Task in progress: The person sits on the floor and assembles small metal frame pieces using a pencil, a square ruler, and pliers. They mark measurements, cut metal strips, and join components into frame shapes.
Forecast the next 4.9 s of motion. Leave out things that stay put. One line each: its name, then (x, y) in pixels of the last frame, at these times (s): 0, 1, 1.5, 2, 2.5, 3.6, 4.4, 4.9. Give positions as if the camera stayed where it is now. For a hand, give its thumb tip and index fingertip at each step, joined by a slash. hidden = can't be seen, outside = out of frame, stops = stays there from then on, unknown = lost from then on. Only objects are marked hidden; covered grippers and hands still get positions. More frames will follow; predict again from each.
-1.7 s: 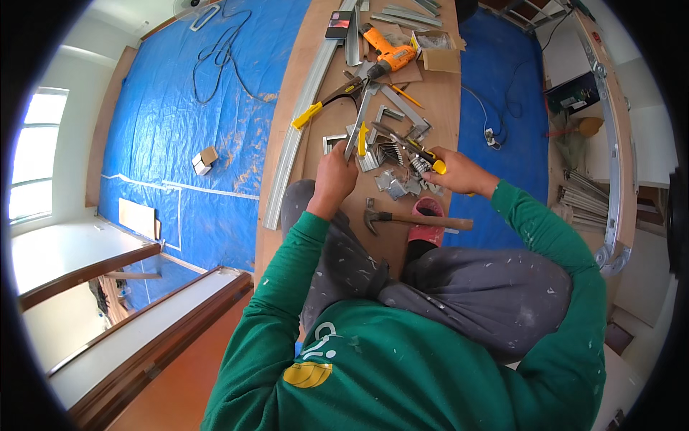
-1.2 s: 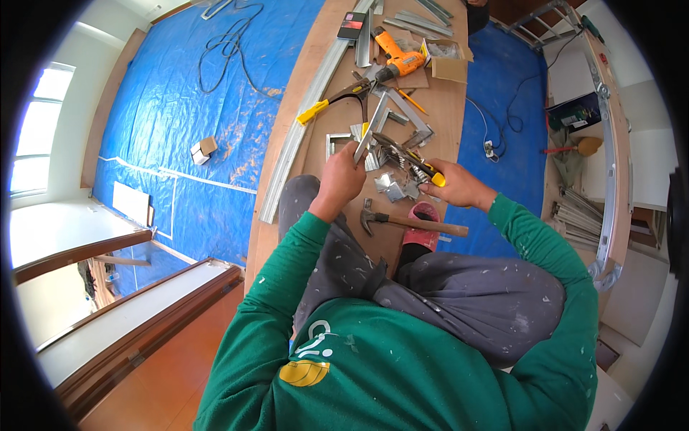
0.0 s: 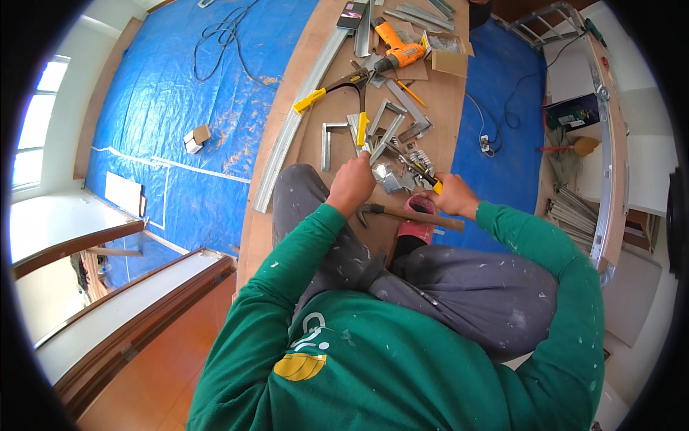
silver metal channel strip: (385, 140) (347, 144) (339, 166) (368, 136) (398, 129) (404, 128) (399, 104) (371, 185)
yellow-and-black tin snips: (421, 172) (395, 206) stops
left hand: (365, 169)/(364, 163) (347, 161)/(356, 167) (341, 175)/(357, 182) (370, 146)/(388, 163) (400, 120)/(405, 140) (412, 106)/(415, 139) (396, 112)/(394, 139) (369, 165)/(371, 195)
right hand: (422, 194)/(435, 185) (389, 195)/(391, 157) (394, 200)/(391, 164) (411, 1)/(343, 29) outside/(355, 16) (388, 10)/(364, 35) outside (366, 102)/(338, 123)

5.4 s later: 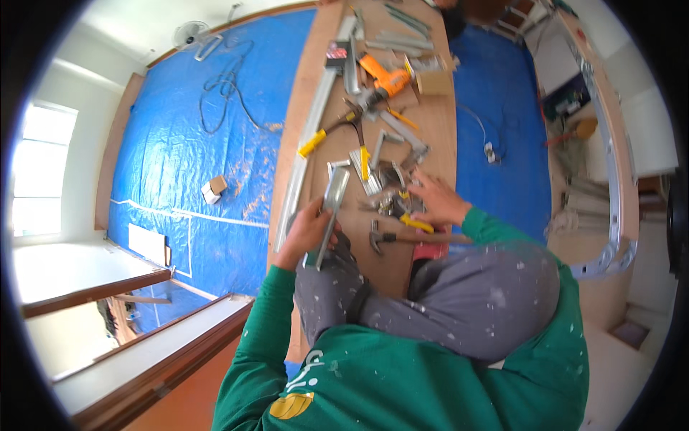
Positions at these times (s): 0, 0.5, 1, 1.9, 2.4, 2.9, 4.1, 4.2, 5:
silver metal channel strip: (327, 215) (348, 172) (344, 130) (267, 147) (255, 161) (238, 198) (249, 200) (248, 191) (261, 189)
yellow-and-black tin snips: (398, 213) (393, 199) (390, 200) (354, 163) (309, 209) (394, 196) (299, 260) (293, 256) (291, 241)
left hand: (330, 210)/(335, 213) (341, 159)/(357, 175) (334, 122)/(356, 125) (264, 186)/(261, 154) (257, 196)/(255, 159) (247, 223)/(246, 198) (266, 229)/(256, 204) (264, 225)/(254, 196) (274, 221)/(258, 193)
right hand: (414, 215)/(410, 188) (401, 232)/(399, 206) (412, 227)/(406, 205) (424, 187)/(385, 144) (405, 208)/(363, 156) (458, 189)/(424, 161) (379, 225)/(341, 174) (377, 227)/(340, 177) (375, 224)/(366, 195)

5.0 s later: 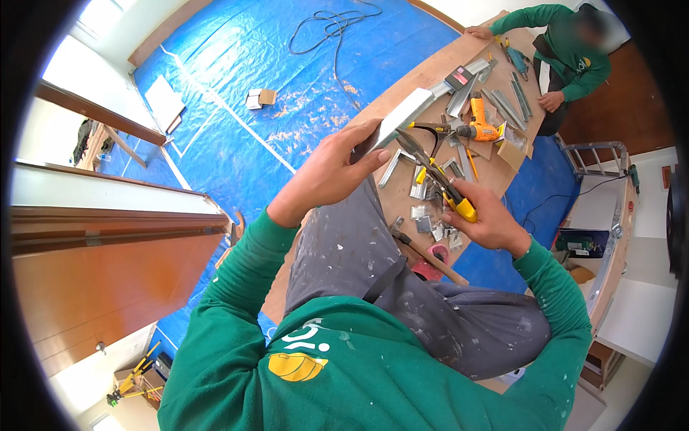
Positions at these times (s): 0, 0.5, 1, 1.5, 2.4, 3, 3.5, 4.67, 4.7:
silver metal channel strip: (394, 123) (414, 136) (438, 139) (443, 149) (434, 139) (427, 137) (429, 140) (416, 164) (418, 165)
yellow-and-black tin snips: (439, 178) (453, 186) (467, 188) (470, 198) (463, 188) (458, 187) stops
left hand: (389, 154)/(381, 124) (410, 168)/(398, 130) (427, 171)/(416, 132) (432, 182)/(423, 140) (431, 167)/(418, 136) (424, 160)/(414, 135) (425, 165)/(414, 141) (472, 206)/(472, 203) (472, 207)/(471, 204)
right hand: (445, 217)/(448, 193) (452, 213)/(459, 199) (461, 212)/(474, 210) (462, 226)/(474, 220) (457, 215)/(469, 215) (454, 219)/(459, 211) (456, 219)/(464, 210) (463, 217)/(457, 200) (463, 218)/(457, 203)

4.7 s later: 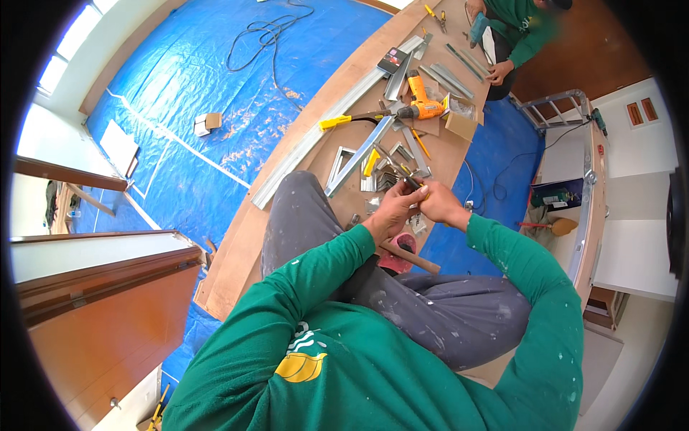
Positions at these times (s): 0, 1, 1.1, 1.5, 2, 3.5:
silver metal channel strip: (360, 155) (367, 169) (366, 169) (363, 169) (382, 154) (380, 145)
left hand: (423, 186)/(423, 182) (417, 196)/(414, 195) (417, 195)/(415, 195) (418, 191)/(415, 192) (385, 173)/(370, 156) (374, 172)/(365, 165)
right hand: (417, 199)/(408, 184) (408, 216)/(408, 213) (408, 216)/(406, 211) (409, 207)/(408, 203) (422, 198)/(425, 194) (413, 198)/(421, 192)

